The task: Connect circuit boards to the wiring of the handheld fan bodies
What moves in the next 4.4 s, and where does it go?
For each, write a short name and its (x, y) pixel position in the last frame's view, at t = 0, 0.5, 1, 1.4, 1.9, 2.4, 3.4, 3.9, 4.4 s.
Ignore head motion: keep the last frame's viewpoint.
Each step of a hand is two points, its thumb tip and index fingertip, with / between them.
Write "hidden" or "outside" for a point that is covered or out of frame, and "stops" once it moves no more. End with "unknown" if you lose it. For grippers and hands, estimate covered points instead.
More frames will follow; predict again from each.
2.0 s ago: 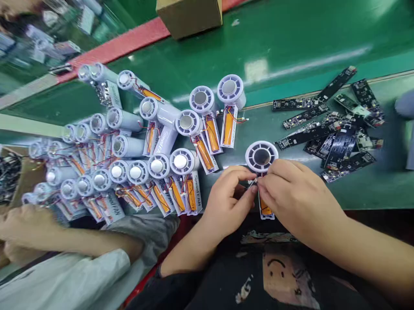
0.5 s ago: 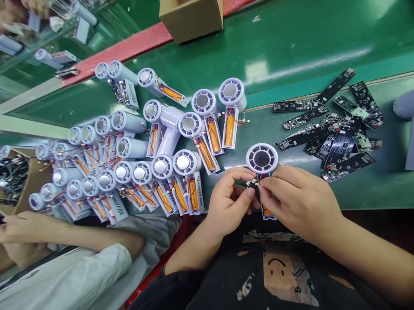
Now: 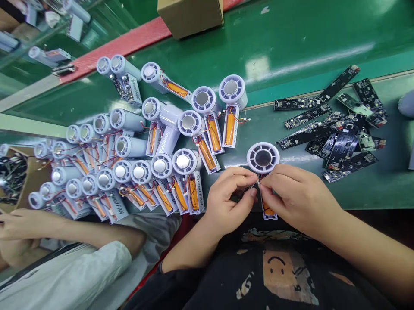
lavender handheld fan body: (264, 171) (264, 172) (264, 173) (270, 172) (266, 178) (262, 182) (263, 176) (265, 175) (268, 181)
black circuit board: (253, 187) (252, 190) (281, 208) (282, 216) (275, 209) (284, 211) (279, 205) (283, 205) (289, 197)
left hand: (254, 189)/(259, 183) (254, 194)/(261, 186) (257, 196)/(275, 175) (268, 186)/(279, 180) (252, 195)/(262, 191) (255, 192)/(263, 194) (254, 183)/(254, 180) (256, 180)/(276, 152) (258, 186)/(262, 150)
right hand: (262, 184)/(267, 197) (264, 184)/(278, 183) (273, 209)/(271, 215) (272, 215)/(276, 222) (259, 210)/(274, 219) (273, 204)/(273, 215) (266, 199)/(268, 205) (269, 197)/(272, 204) (275, 195)/(283, 205)

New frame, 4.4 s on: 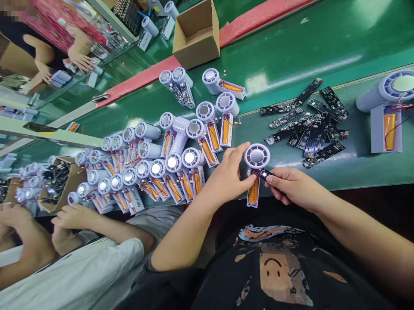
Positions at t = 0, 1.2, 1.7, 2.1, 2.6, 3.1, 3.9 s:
lavender handheld fan body: (256, 169) (257, 183) stops
black circuit board: (272, 179) (276, 185) (276, 185) (275, 186) (278, 184) (280, 185) (281, 186)
left hand: (248, 174)/(249, 144) (261, 185)/(252, 172) (260, 185)/(252, 172) (260, 185)/(253, 172) (259, 185)/(255, 170) (260, 185)/(256, 170) (263, 188)/(264, 167)
right hand: (261, 178)/(268, 187) (276, 183)/(276, 183) (287, 192)/(279, 187) stops

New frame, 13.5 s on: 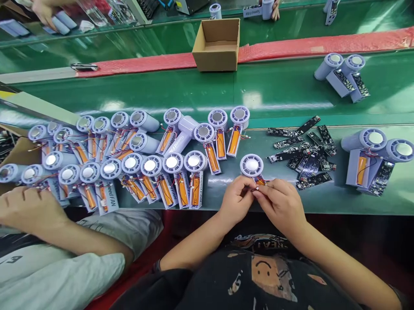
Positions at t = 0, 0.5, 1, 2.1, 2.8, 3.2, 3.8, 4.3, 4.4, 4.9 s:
lavender handheld fan body: (254, 174) (255, 174) (280, 181) (275, 179) stops
left hand: (255, 188)/(256, 189) (256, 196)/(267, 183) (279, 195)/(285, 193) (271, 190)/(260, 194) (252, 191)/(254, 191) (249, 197)/(255, 180) (256, 193)/(262, 183) (262, 193)/(258, 180) (265, 191)/(258, 183) (263, 189)/(255, 186)
right hand: (259, 191)/(255, 190) (266, 189)/(261, 191) (282, 193)/(278, 196) (269, 191)/(266, 192) (269, 188)/(265, 191) (268, 187)/(266, 192) (266, 188)/(266, 197) (265, 187)/(263, 188) stops

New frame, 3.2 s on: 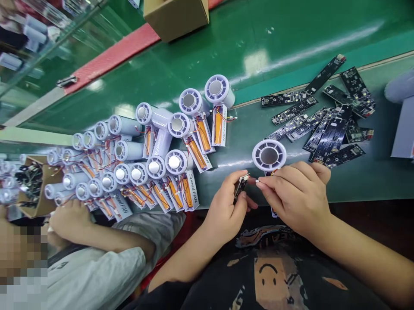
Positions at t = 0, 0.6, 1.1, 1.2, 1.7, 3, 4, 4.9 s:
black circuit board: (240, 188) (246, 188) (235, 186) (237, 184) (234, 181) (249, 188) (256, 188) (246, 187)
left hand: (244, 193)/(249, 172) (249, 190)/(256, 176) (255, 190)/(251, 173) (259, 187)/(251, 177) (258, 184)/(249, 180) (250, 194)/(251, 180) (257, 197)/(258, 180) (246, 191)/(243, 182)
right hand: (262, 182)/(263, 187) (261, 183)/(264, 193) (260, 182)/(259, 182) (260, 182)/(258, 182) (261, 184)/(259, 184) (264, 178)/(262, 189) (269, 181)/(268, 194) (261, 188)/(253, 181)

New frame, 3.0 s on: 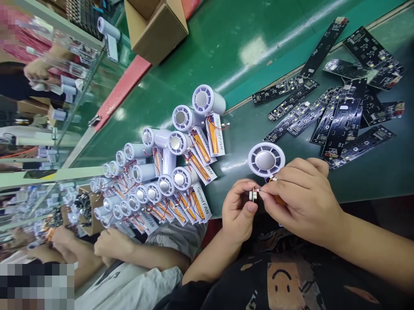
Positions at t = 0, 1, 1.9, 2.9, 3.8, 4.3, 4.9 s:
lavender handheld fan body: (268, 168) (265, 172) (268, 178) (265, 178) (266, 184) (265, 187) (267, 183)
black circuit board: (253, 196) (259, 196) (253, 194) (257, 199) (287, 131) stops
black circuit board: (310, 112) (310, 112) (310, 112) (310, 112) (258, 193) (252, 200) (249, 200)
left hand: (253, 205)/(254, 188) (261, 207)/(259, 188) (251, 200)/(249, 188) (259, 198)/(264, 196) (252, 204)/(257, 188) (249, 210)/(253, 198) (261, 203)/(261, 200)
right hand: (264, 186)/(267, 197) (271, 189)/(273, 203) (264, 197)/(255, 190) (274, 199)/(267, 198) (282, 191)/(269, 190) (287, 184)/(288, 175) (264, 202)/(260, 201)

